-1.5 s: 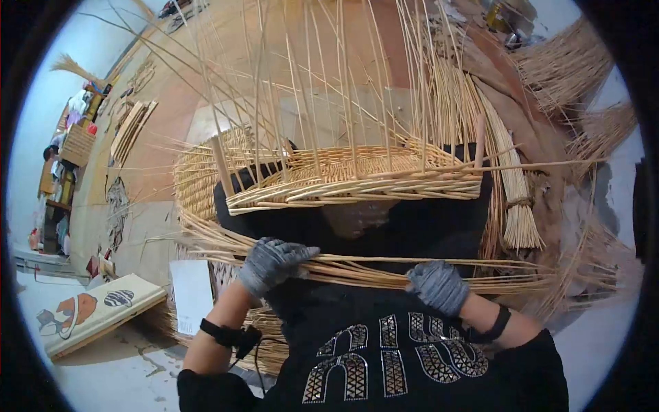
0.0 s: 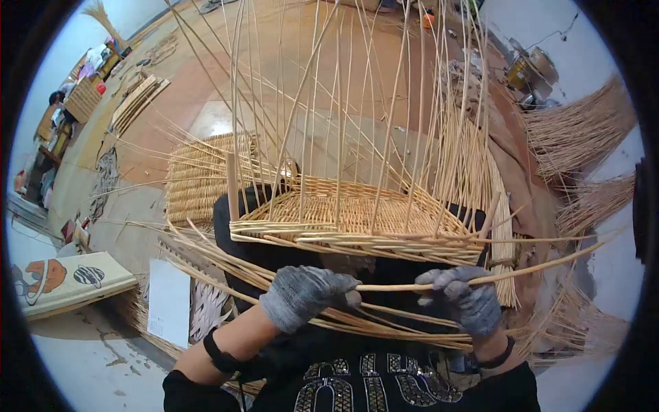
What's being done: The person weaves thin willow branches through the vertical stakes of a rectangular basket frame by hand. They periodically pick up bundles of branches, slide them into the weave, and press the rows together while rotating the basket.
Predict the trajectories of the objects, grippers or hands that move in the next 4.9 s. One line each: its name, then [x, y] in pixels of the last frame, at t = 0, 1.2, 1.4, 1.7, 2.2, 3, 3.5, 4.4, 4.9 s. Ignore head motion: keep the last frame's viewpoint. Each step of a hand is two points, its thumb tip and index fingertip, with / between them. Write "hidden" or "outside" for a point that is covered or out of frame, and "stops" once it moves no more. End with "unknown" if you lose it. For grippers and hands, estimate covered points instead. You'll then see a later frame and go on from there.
pair of long willow branches: [474, 281] [471, 241] [481, 227] [404, 142] [441, 88] [486, 235] [482, 230] [454, 150] [520, 242]
left hand: [343, 294]/[344, 286] [388, 236]/[370, 229] [396, 240]/[374, 239] [386, 216]/[365, 232] [389, 221]/[366, 233] [408, 233]/[373, 228] [403, 216]/[364, 206] [444, 225]/[424, 228] [451, 231]/[429, 223]
right hand: [460, 283]/[451, 284] [460, 238]/[465, 233] [457, 222]/[467, 216] [385, 125]/[395, 96] [450, 60]/[441, 54] [498, 231]/[494, 230] [485, 222]/[478, 227] [470, 144]/[475, 120] [547, 233]/[538, 238]

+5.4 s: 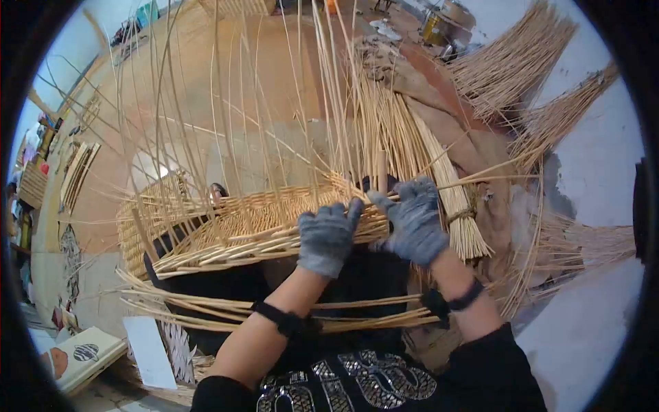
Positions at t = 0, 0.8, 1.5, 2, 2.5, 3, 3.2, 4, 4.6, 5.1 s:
rectangular wicker basket with upright stakes: [270, 225] [270, 223] [270, 223] [270, 223] [270, 223] [260, 224] [258, 224] [258, 222] [254, 225] [255, 227]
small bundle of loose willow branches: [304, 314] [295, 309] [282, 306] [292, 304] [311, 312] stops
pair of long willow branches: [438, 186] [396, 197] [396, 197] [396, 197] [396, 197] hidden hidden hidden hidden hidden
pair of long willow branches: hidden hidden [301, 297] [289, 317] [280, 259] [314, 218] [306, 214] [243, 137] [327, 219] [335, 202]
left hand: [359, 242]/[349, 202] [232, 318]/[232, 296] [208, 298]/[206, 288] [191, 324]/[193, 311] [196, 309]/[202, 288] [199, 257]/[193, 234] [202, 255]/[191, 232] [231, 214]/[235, 237] [242, 227]/[233, 236] [241, 225]/[211, 212]
right hand: [385, 233]/[392, 201] [306, 329]/[296, 309] [299, 329]/[298, 320] [298, 322]/[300, 319] [307, 236]/[278, 254] [343, 203]/[338, 209] [323, 199]/[321, 208] [307, 190]/[293, 165] [369, 194]/[361, 193] [337, 188]/[331, 196]

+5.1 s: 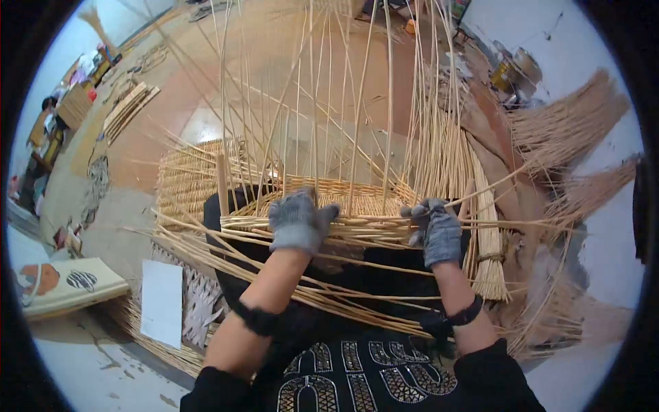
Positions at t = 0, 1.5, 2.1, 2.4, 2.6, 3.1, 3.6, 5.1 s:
rectangular wicker basket with upright stakes: [338, 212] [350, 212] [364, 209] [376, 203] [378, 210] [372, 215] [368, 213] [345, 214]
pair of long willow branches: [432, 209] [487, 212] [504, 206] [503, 194] [493, 209] [495, 221] [518, 246] [478, 222]
left hand: [341, 205]/[313, 184] [418, 172]/[385, 154] [451, 220]/[433, 211] [458, 208]/[430, 193] [460, 256]/[455, 204] [460, 214]/[448, 208] [518, 250]/[510, 240] [305, 256]/[303, 215]
right hand: [434, 199]/[425, 204] [493, 202]/[495, 198] [512, 188]/[512, 193] [491, 172]/[489, 174] [513, 204]/[506, 203] [516, 212]/[507, 218] [488, 196]/[487, 185] [407, 244]/[428, 209]

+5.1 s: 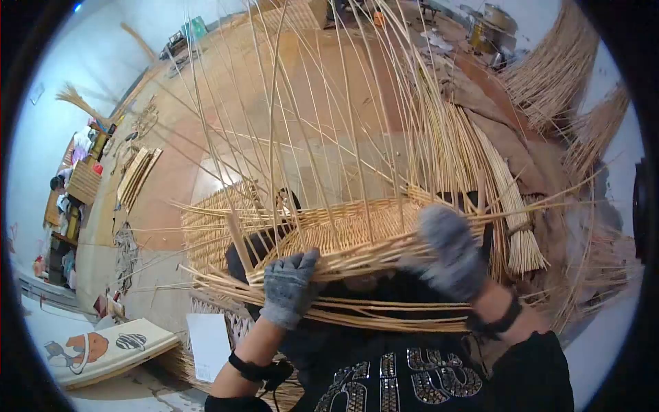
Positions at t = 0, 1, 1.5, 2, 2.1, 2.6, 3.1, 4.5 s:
small bundle of loose willow branches: [360, 312] [449, 282] [447, 218] [461, 232] [463, 235] [463, 255] [380, 321] [380, 321]
pair of long willow branches: hidden hidden hidden hidden [508, 249] [499, 241] [457, 210] [383, 231]
left hand: [325, 286]/[313, 250] [308, 321]/[293, 308] [386, 311]/[383, 300] unknown
right hand: [413, 258]/[423, 221] [440, 311]/[443, 286] [522, 238]/[521, 219] unknown

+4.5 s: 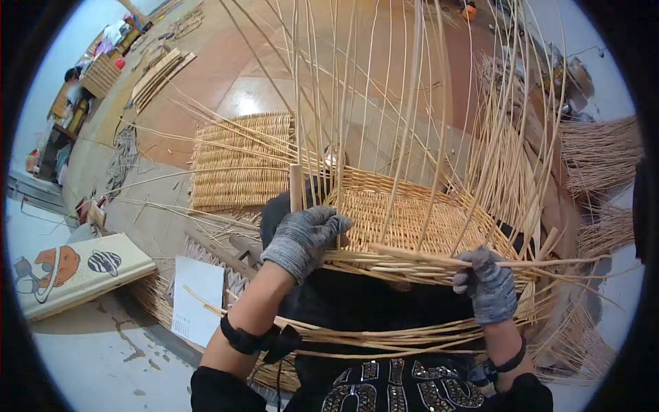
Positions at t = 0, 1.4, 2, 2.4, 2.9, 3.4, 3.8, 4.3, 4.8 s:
rectangular wicker basket with upright stakes: [407, 233] [415, 234] [406, 232] [405, 234] [410, 234] [427, 238] [421, 236] [425, 236] [427, 243]
pair of long willow branches: [484, 265] [432, 138] [464, 107] [504, 230] [513, 241] [497, 238] [475, 172] [531, 246] [515, 216]
left hand: [343, 219]/[339, 227] [404, 248]/[377, 254] [395, 235]/[372, 247] [408, 251]/[374, 244] [413, 246]/[372, 240] [445, 224]/[442, 192] [464, 249]/[443, 244] [465, 253]/[442, 242] [472, 245]/[439, 232]
right hand: [478, 249]/[460, 259] [453, 163]/[461, 137] [468, 70]/[471, 65] [527, 233]/[520, 231] [508, 246]/[500, 250] [506, 245]/[499, 243] [508, 167]/[513, 148] [566, 247]/[557, 252] [551, 227]/[544, 234]

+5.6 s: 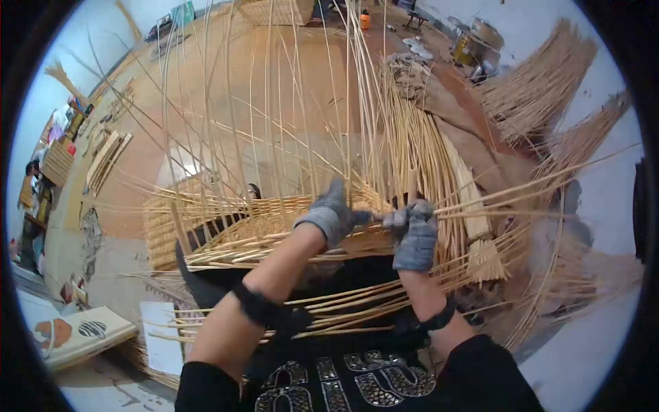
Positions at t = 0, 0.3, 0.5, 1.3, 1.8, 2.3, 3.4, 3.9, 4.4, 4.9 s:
rectangular wicker basket with upright stakes: [293, 229] [300, 223] [299, 224] [305, 232] [282, 234] [273, 238] [268, 233] [261, 238] [277, 228] [281, 228]
pair of long willow branches: [438, 211] [436, 203] [370, 153] [444, 213] [444, 213] [444, 213] hidden hidden hidden hidden
thin willow weaving branch: hidden hidden hidden hidden hidden hidden [257, 192] [296, 215] [345, 225] [285, 148]
left hand: [351, 207]/[343, 182] [370, 222]/[357, 223] [361, 206]/[349, 217] [390, 236]/[387, 196] [262, 260]/[247, 233] [191, 238]/[194, 237] [235, 250]/[232, 251] [238, 238]/[222, 243] [277, 261]/[276, 233] [277, 219]/[269, 232]
right hand: [420, 203]/[414, 207] [434, 171]/[426, 171] [352, 138]/[357, 105] [451, 220]/[453, 213] [328, 277]/[328, 227] [210, 258]/[204, 228] [230, 197]/[242, 177] [269, 227]/[274, 228] [312, 222]/[313, 226] [292, 134]/[299, 123]

